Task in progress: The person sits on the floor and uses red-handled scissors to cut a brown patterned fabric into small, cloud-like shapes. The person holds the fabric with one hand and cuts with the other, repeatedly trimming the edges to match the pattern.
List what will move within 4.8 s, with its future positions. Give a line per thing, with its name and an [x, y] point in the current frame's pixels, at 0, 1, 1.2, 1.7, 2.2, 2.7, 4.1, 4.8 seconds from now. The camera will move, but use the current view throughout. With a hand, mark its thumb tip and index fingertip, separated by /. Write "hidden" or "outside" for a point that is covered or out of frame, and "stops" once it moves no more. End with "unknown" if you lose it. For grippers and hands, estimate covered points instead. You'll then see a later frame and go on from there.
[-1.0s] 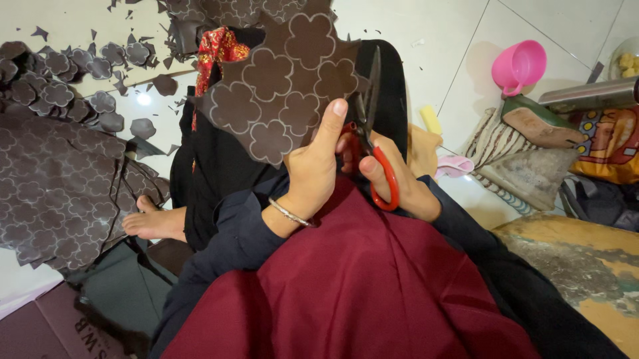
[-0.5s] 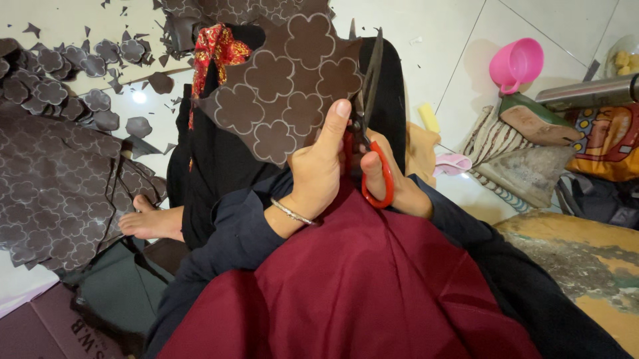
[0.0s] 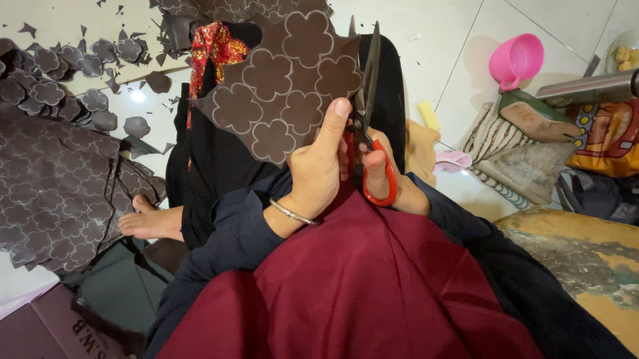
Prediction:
red-handled scissors: [364, 130] [372, 131] [381, 126] [386, 126] [390, 126] [400, 127] [394, 138] [395, 136]
brown flower-patterned fabric piece: [282, 83] [281, 69] [291, 72] [304, 75] [303, 75] [307, 72] [329, 72] [331, 73]
left hand: [336, 106]/[341, 144] [333, 107]/[335, 96] [339, 114]/[342, 108] [348, 123]/[352, 121] [349, 123]/[353, 116] [345, 131]/[341, 105] [354, 129]/[349, 107] [352, 133]/[351, 124]
right hand: [382, 165]/[346, 152] [379, 165]/[345, 135] [389, 164]/[349, 129] [406, 165]/[361, 139] [415, 168]/[368, 140] [432, 171]/[392, 147] [422, 171]/[391, 159] [402, 163]/[400, 156]

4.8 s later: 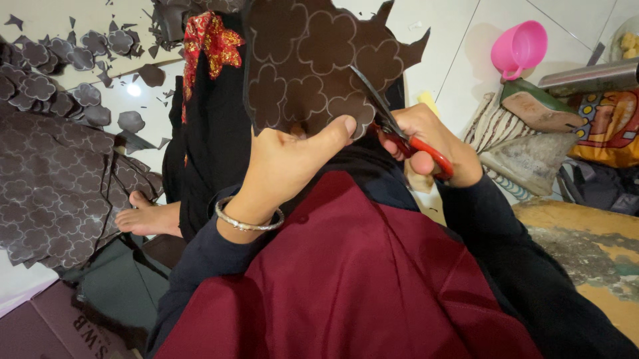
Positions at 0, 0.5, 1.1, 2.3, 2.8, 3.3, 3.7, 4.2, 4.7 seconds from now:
red-handled scissors: [392, 128] [401, 129] [380, 126] [386, 129] [382, 126] [392, 126] [393, 125] [384, 125] [388, 122]
brown flower-patterned fabric piece: [324, 62] [331, 69] [326, 46] [346, 44] [351, 41] [368, 44] [376, 44] [359, 42] [364, 44]
left hand: [347, 125]/[346, 115] [342, 135]/[342, 122] [341, 98]/[321, 73] [342, 107]/[331, 52] [333, 82]/[308, 33] [331, 90]/[305, 20] [332, 88]/[311, 15] [339, 87]/[312, 34] [341, 89]/[318, 32]
right hand: [400, 156]/[398, 148] [409, 154]/[414, 145] [411, 166]/[387, 153] [422, 168]/[407, 153] [411, 164]/[391, 153] [431, 158]/[414, 153] [430, 161]/[411, 152] [423, 157]/[389, 153] [413, 154]/[394, 148]

